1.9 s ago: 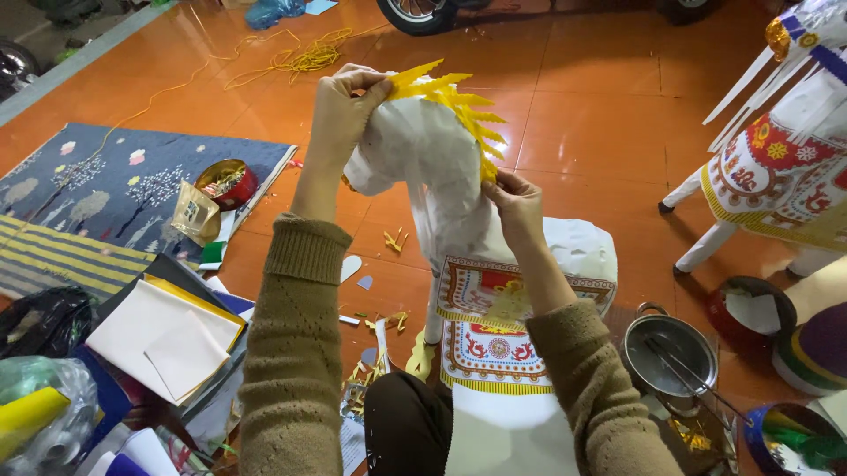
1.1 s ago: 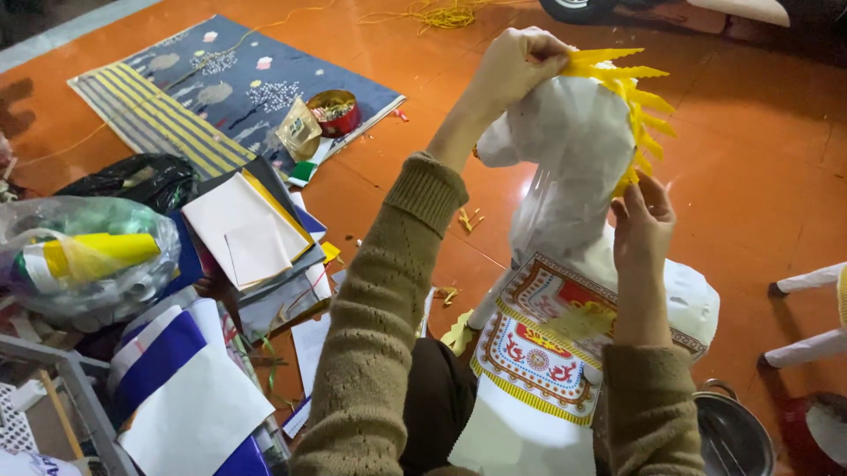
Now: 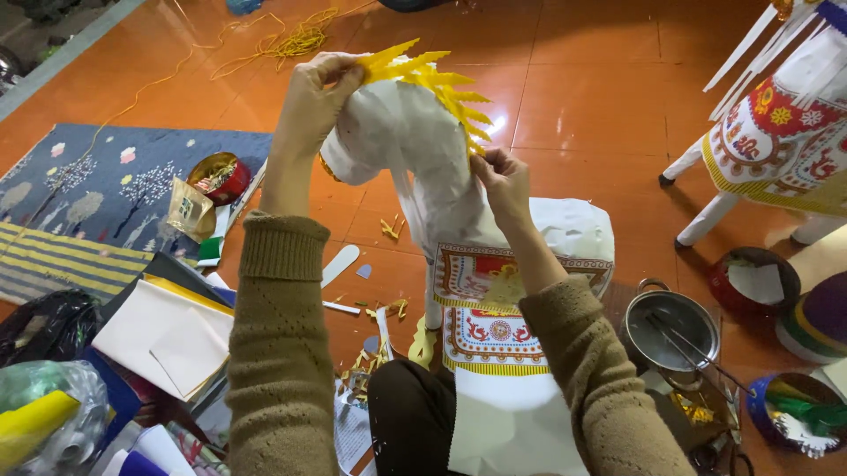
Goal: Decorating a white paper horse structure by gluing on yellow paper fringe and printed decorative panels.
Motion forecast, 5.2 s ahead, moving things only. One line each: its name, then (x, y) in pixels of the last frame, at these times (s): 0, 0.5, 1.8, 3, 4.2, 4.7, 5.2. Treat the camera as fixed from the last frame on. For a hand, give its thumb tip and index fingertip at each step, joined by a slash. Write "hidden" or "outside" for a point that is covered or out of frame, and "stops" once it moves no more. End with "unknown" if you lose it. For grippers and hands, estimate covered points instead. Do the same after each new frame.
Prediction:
white paper horse: (463, 218) (463, 218) (454, 200) (579, 198) (599, 241) (563, 245) (561, 257)
yellow paper fringe mane: (443, 89) (443, 87) (454, 67) hidden (621, 161) (572, 147) (561, 199)
dark-handled glue brush: (675, 346) (675, 346) (675, 346) (675, 346) (675, 346) (703, 329) (663, 358)
left hand: (363, 69)/(369, 63) (364, 66)/(367, 65) (461, 306)/(448, 284) (544, 364)/(546, 368) (507, 330)/(494, 311) (493, 340)/(487, 324) (481, 349)/(469, 336)
right hand: (470, 156)/(475, 161) (471, 161)/(463, 157) (515, 386)/(515, 381) (518, 232)/(531, 240) (621, 286)/(631, 259) (695, 356)/(709, 351) (689, 379)/(675, 364)

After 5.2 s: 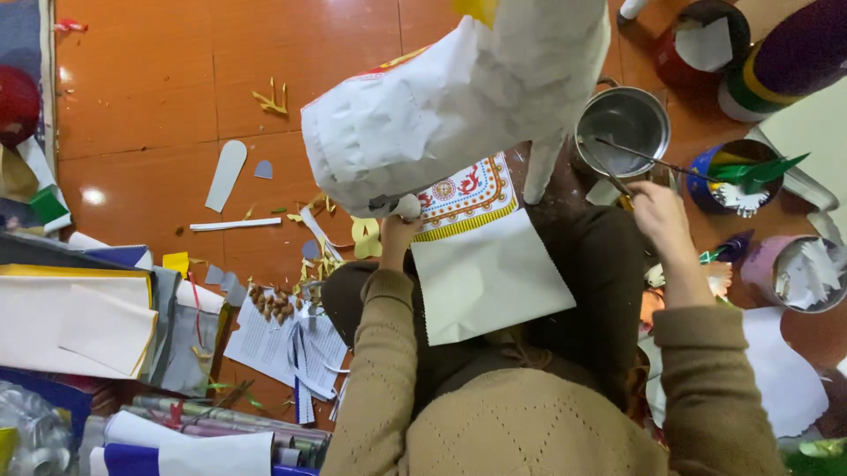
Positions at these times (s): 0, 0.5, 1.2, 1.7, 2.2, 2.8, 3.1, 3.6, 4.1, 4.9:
yellow paper fringe mane: (476, 9) outside outside outside outside stops
printed decorative paper panel: (461, 196) (461, 196) (461, 196) (461, 196) (461, 196) (461, 196) (461, 196) (434, 219) (429, 222) (456, 212)
dark-handled glue brush: (614, 181) (749, 167) (655, 92) (662, 179) (639, 161) (638, 191) (531, 230) (475, 191) (465, 200) hidden
off-white paper sheet: (490, 278) (490, 278) (490, 278) (490, 278) (490, 278) (490, 278) (490, 278) (485, 308) (481, 308) (490, 305)
left hand: (425, 225)/(408, 213) (429, 221)/(411, 224) (426, 229)/(406, 224) (426, 232)/(407, 217) (408, 251)/(397, 242) (445, 257)/(440, 246) (473, 250)/(462, 229) (488, 281)/(476, 259) (471, 270)/(464, 261) (356, 234)/(337, 230)
right hand: (643, 198)/(627, 184) (718, 232)/(707, 211) (645, 187)/(648, 165) (676, 185)/(684, 173) (640, 176)/(640, 177) (653, 244)/(651, 233) (576, 253)/(564, 258) (478, 199)/(464, 185) (481, 213)/(466, 195) (472, 214)/(461, 199)

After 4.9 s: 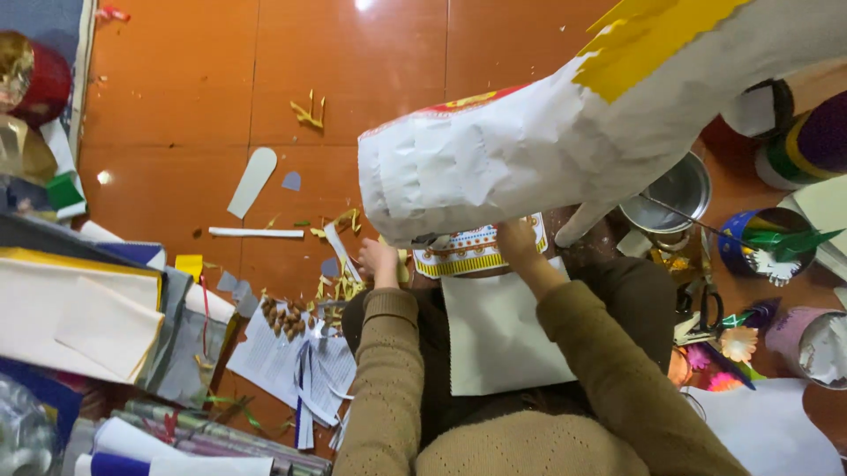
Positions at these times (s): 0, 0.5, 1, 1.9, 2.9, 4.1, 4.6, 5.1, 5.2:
printed decorative paper panel: (476, 247) (476, 247) (476, 247) (476, 247) (476, 247) (489, 242) (567, 273) outside outside
dark-handled glue brush: hidden hidden (709, 215) (720, 237) stops
pale gold paper cutout: (401, 268) (403, 245) (354, 279) (502, 263) hidden (482, 239) (517, 255) (632, 361) (625, 360)
left hand: (389, 248)/(369, 243) (380, 239)/(378, 234) (351, 276)/(351, 280) (496, 259)/(487, 251) (443, 225)/(436, 229) (492, 291)/(492, 291) (512, 324)/(503, 327) (584, 343)/(578, 311) (584, 323)/(585, 322)
right hand: (508, 242)/(498, 227) (649, 305)/(656, 286) (707, 239)/(704, 215) (520, 291)/(515, 283) (492, 244)/(491, 230) (508, 206)/(513, 208) (543, 224)/(556, 231) (652, 355)/(650, 346) (658, 353)/(659, 324)

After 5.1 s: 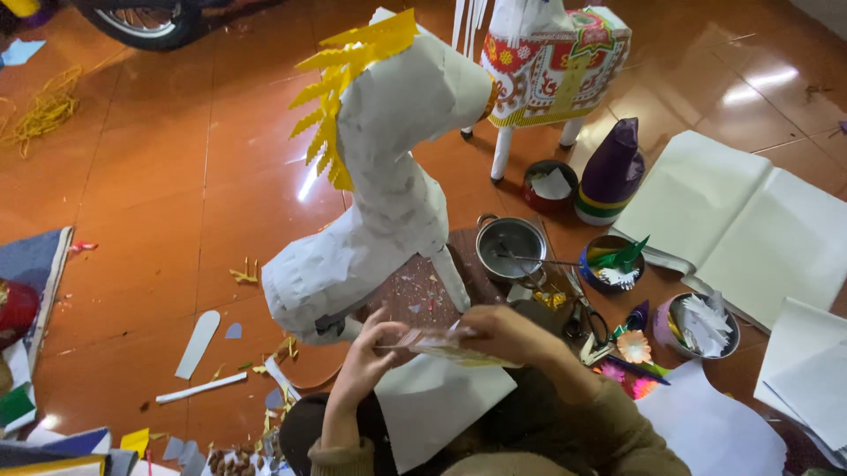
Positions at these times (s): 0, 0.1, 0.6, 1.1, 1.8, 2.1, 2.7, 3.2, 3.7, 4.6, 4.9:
printed decorative paper panel: (443, 346) (443, 346) (407, 333) (334, 349) (379, 330) (419, 332) (422, 345) (420, 336) (402, 330) (298, 396) (325, 378)
dark-handled glue brush: (521, 266) (521, 266) hidden hidden hidden (522, 258) (518, 255) (514, 259) (484, 265) (348, 332) (446, 277)
pale gold paper cutout: (450, 354) (448, 356) (433, 338) (388, 342) (413, 347) (423, 349) (415, 362) (415, 355) hidden hidden hidden
left hand: (408, 349)/(410, 334) (410, 338)/(413, 338) (351, 378)/(347, 369) (296, 351)/(304, 353) (329, 354)/(330, 353) (364, 359)/(367, 366) (363, 366)/(366, 372) (363, 364)/(366, 373) (370, 366)/(373, 368) (356, 413)/(357, 415) (364, 403)/(366, 405)
right hand: (460, 344)/(458, 340) (466, 344)/(460, 323) (473, 285)/(468, 279) (439, 287)/(445, 294) (470, 285)/(478, 290) (521, 277)/(534, 261) (530, 269)/(527, 261) (521, 278)/(519, 277) (504, 301)/(501, 294) (385, 346)/(379, 338) (472, 305)/(469, 293)

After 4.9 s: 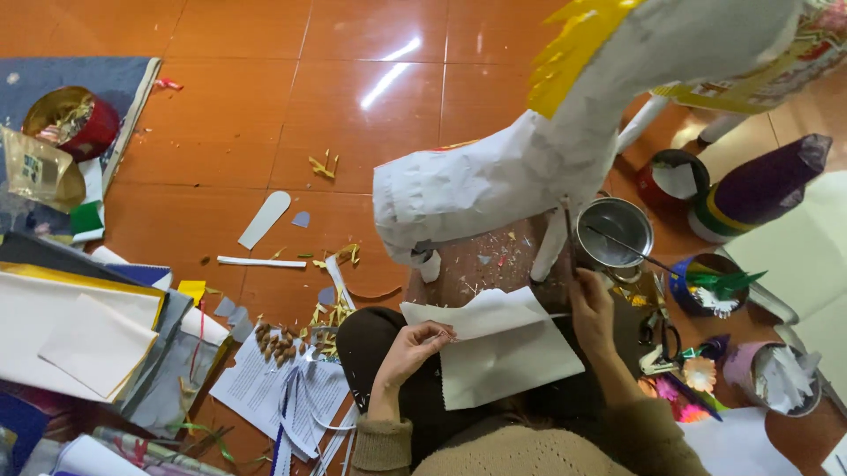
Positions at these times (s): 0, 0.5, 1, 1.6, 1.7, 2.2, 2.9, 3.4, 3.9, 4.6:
printed decorative paper panel: (479, 315) (488, 313) (511, 309) (516, 306) (519, 307) (529, 307) (500, 291) (471, 248) (482, 239) (487, 235)
dark-handled glue brush: (570, 245) (570, 240) (636, 193) (663, 153) (672, 180) (621, 249) hidden hidden hidden hidden
pale gold paper cutout: hidden hidden hidden hidden hidden hidden (507, 295) (467, 253) (481, 244) (484, 240)
left hand: (449, 339)/(450, 341) (458, 337)/(458, 344) (469, 326)/(469, 330) (478, 320)/(482, 324) (478, 321)/(482, 327) (491, 326)/(497, 326) (417, 288)/(416, 286) (373, 225)/(372, 231) (386, 230)/(381, 236) (400, 225)/(385, 218)
right hand: (577, 281)/(577, 268) (563, 273)/(563, 263) (622, 239)/(619, 231) (656, 201)/(651, 184) (651, 232)/(648, 215) (593, 271)/(594, 260) (574, 263)/(580, 263) (548, 221)/(547, 232) (561, 206)/(577, 207) (563, 199)/(571, 202)

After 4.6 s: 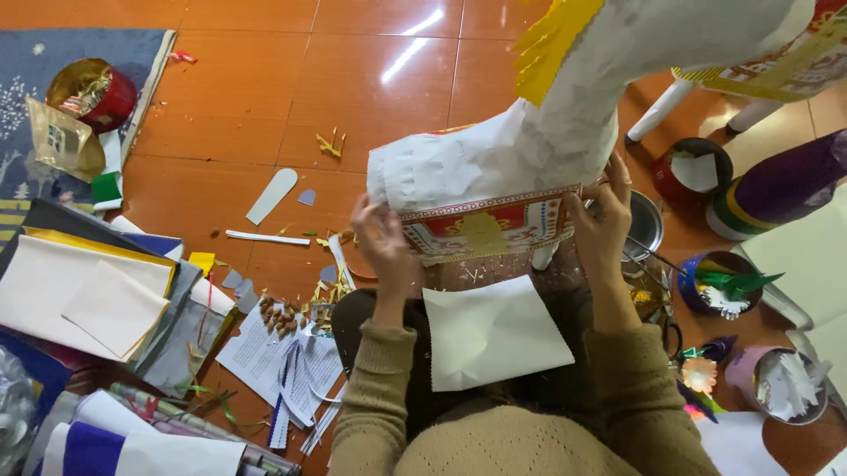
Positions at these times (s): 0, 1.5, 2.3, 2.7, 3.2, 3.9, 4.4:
printed decorative paper panel: (487, 227) (505, 232) (475, 227) stops
small silvery paper strip: hidden hidden hidden hidden hidden (310, 390) (297, 368)
left hand: (396, 214)/(380, 206) (477, 176)/(463, 135) (281, 291)/(274, 280) (297, 319)/(299, 329) (269, 328)/(273, 331) (360, 386)/(356, 367) (313, 368)/(312, 369)
right hand: (566, 194)/(575, 197) (575, 181)/(622, 127) (590, 296)/(590, 279) (587, 286)/(583, 282) (587, 289)/(587, 285) (582, 294)/(578, 286) (580, 288)/(575, 282)

